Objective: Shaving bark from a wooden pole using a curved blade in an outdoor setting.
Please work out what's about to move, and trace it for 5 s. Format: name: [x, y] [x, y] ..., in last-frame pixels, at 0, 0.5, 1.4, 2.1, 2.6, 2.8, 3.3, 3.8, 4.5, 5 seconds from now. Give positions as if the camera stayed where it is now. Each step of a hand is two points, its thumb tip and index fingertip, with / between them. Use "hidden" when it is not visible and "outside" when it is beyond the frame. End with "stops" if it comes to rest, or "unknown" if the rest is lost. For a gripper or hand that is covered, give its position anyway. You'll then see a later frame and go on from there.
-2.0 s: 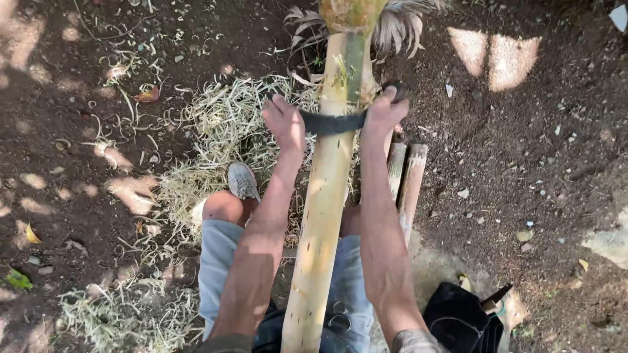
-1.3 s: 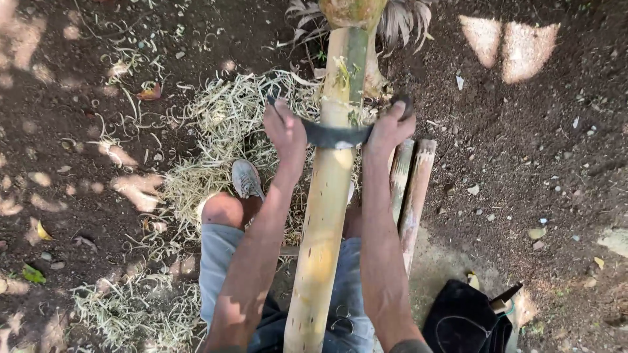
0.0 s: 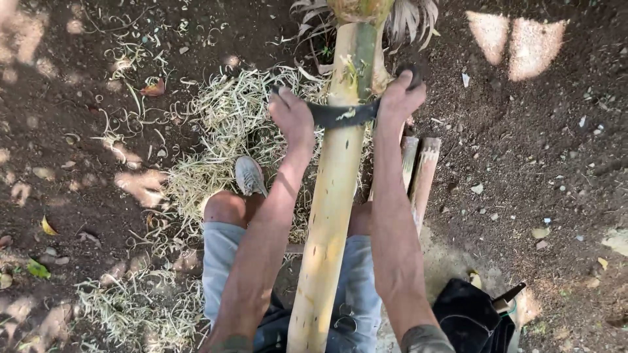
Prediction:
curved sickle blade: [343, 116] [344, 119] [345, 113] [345, 125] [349, 96] [347, 118] [350, 105] [347, 129] [347, 102] [347, 85]
left hand: [284, 88]/[296, 95] [285, 81]/[296, 90] [288, 67]/[300, 81] [291, 76]/[300, 89] [292, 49]/[302, 63] [292, 76]/[298, 87] [291, 63]/[295, 77] [295, 82]/[301, 91] [286, 60]/[293, 73] [290, 43]/[296, 56]
right hand: [408, 71]/[405, 74] [404, 91]/[400, 92] [405, 87]/[399, 90] [403, 98]/[398, 93] [406, 72]/[400, 79] [403, 92]/[395, 94] [402, 78]/[396, 85] [405, 100]/[395, 103] [401, 77]/[394, 81] [407, 60]/[399, 65]

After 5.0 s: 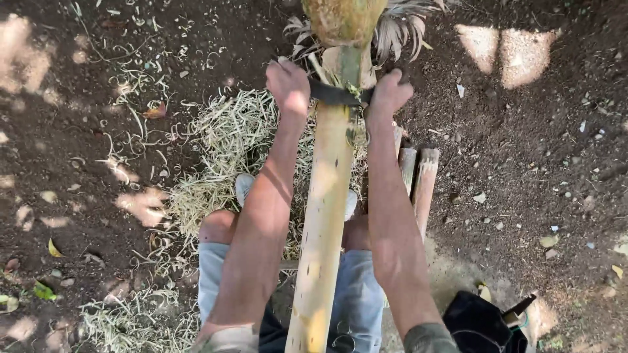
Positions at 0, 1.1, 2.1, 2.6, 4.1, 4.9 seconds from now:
curved sickle blade: [339, 96] [340, 121] [344, 106] [338, 107] [338, 172] [348, 112]
left hand: [282, 59]/[289, 71] [283, 75]/[288, 90] [285, 66]/[292, 82] [277, 72]/[287, 81] [283, 132]/[291, 141] [295, 66]/[300, 80]
right hand: [397, 71]/[390, 76] [392, 93]/[389, 99] [398, 79]/[390, 85] [395, 74]/[392, 82] [390, 142]/[383, 143] [398, 92]/[391, 101]

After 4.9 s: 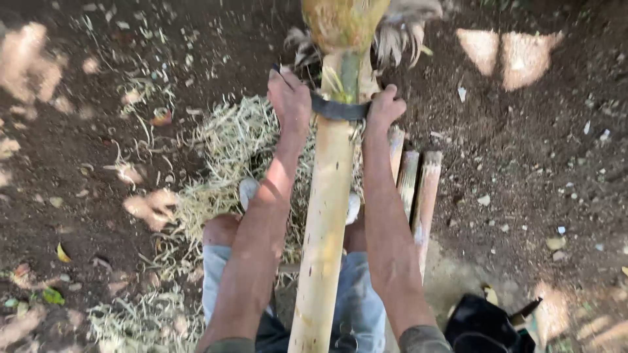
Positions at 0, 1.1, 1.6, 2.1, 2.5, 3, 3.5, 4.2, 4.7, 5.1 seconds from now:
curved sickle blade: [341, 111] [341, 110] [332, 96] [329, 187] [335, 222] [327, 231] [347, 197] [357, 199] [353, 152] [351, 113]
long shaved bamboo pole: [328, 204] [328, 204] [328, 204] [328, 204] [325, 212] [328, 220] [327, 226] stops
left hand: [285, 65]/[291, 79] [283, 56]/[285, 65] [277, 57]/[282, 65] [281, 159]/[290, 164] [325, 288]/[298, 253] [330, 302]/[327, 272] [331, 303]/[317, 265] [313, 203]/[318, 183] [317, 148]/[309, 155] [319, 119]/[318, 113]
right hand: [392, 89]/[385, 99] [389, 93]/[385, 101] [389, 74]/[382, 83] [385, 153]/[378, 151] [395, 193]/[384, 191] [385, 194]/[377, 194] [417, 172]/[411, 167] [406, 160]/[396, 157] [389, 174]/[397, 175] [369, 125]/[385, 135]

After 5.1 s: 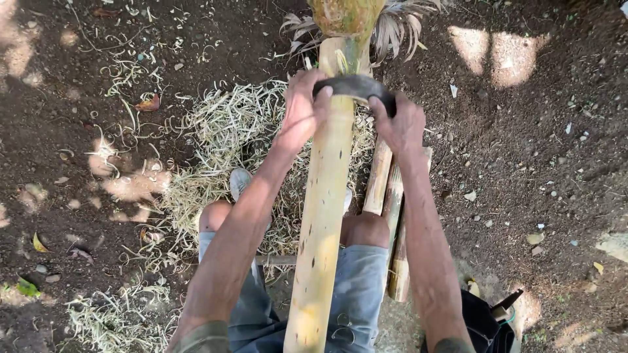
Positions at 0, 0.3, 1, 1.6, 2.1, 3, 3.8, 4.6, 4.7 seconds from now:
curved sickle blade: [357, 85] [355, 73] [355, 94] [356, 108] [358, 65] [353, 80] [354, 165] [373, 167] [373, 168]
long shaved bamboo pole: [325, 198] [325, 198] [325, 198] [325, 198] [325, 198] [325, 198] [325, 198] [328, 207] [330, 211]
left hand: [325, 89]/[325, 82] [329, 76]/[327, 70] [324, 98]/[322, 91] [325, 112]/[323, 105] [328, 70]/[325, 64] [325, 83]/[321, 78] [322, 172]/[317, 167] [340, 263]/[315, 221] [335, 263]/[330, 228]
right hand: [374, 98]/[388, 110] [363, 76]/[372, 66] [349, 105]/[370, 98] [346, 115]/[372, 113] [349, 77]/[378, 75] [348, 91]/[374, 88] [343, 177]/[361, 168] [364, 176]/[382, 186] [364, 178]/[381, 187]

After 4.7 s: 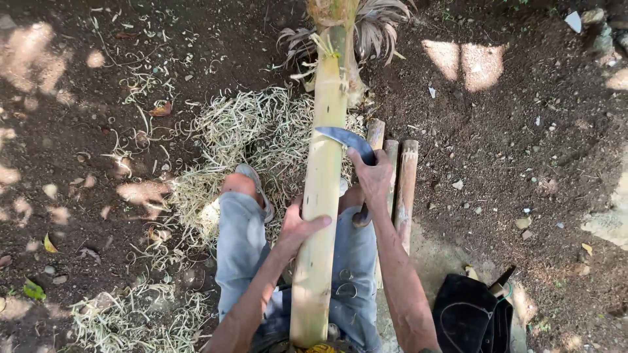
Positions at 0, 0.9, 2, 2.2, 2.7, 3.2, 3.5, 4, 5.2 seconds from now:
curved sickle blade: [357, 143] [364, 129] [333, 122] [331, 118] [333, 109] [332, 114] [333, 92] [332, 94] [330, 72]
long shaved bamboo pole: [322, 186] [322, 182] [319, 168] stops
left hand: [328, 219]/[322, 195] [318, 216]/[317, 197] [299, 100]/[298, 103] [290, 89]/[292, 95] [277, 78]/[286, 89] [277, 87]/[286, 93] [280, 61]/[289, 75] [279, 67]/[287, 80] [279, 48]/[283, 58]
right hand: [349, 151]/[366, 162] [366, 145]/[377, 145] [389, 99]/[384, 108] [386, 89]/[387, 94] [382, 76]/[383, 78] [381, 76]/[383, 80] [380, 61]/[383, 63] [379, 59]/[380, 63] [378, 45]/[379, 50]

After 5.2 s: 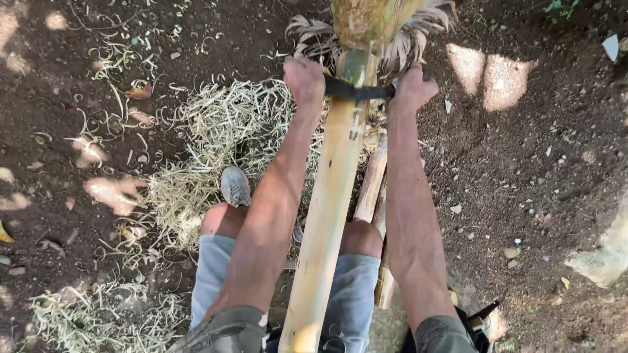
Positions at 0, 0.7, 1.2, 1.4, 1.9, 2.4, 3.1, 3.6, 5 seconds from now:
curved sickle blade: [357, 92] [349, 151] [353, 138] [347, 156] [352, 155] [357, 114] [354, 110] [349, 156] [352, 121]
left hand: [303, 58]/[305, 69] [291, 120]/[302, 129] [294, 102]/[302, 113] [290, 118]/[303, 126] [297, 107]/[304, 119] [300, 76]/[308, 88] [297, 66]/[303, 79] [295, 110]/[301, 119] [299, 73]/[304, 85]
right hand: [418, 68]/[418, 74] [408, 115]/[409, 118] [414, 102]/[414, 108] [406, 121]/[406, 122] [411, 119]/[411, 119] [414, 87]/[412, 88] [412, 79]/[410, 86] [400, 129]/[397, 133] [400, 97]/[398, 103]

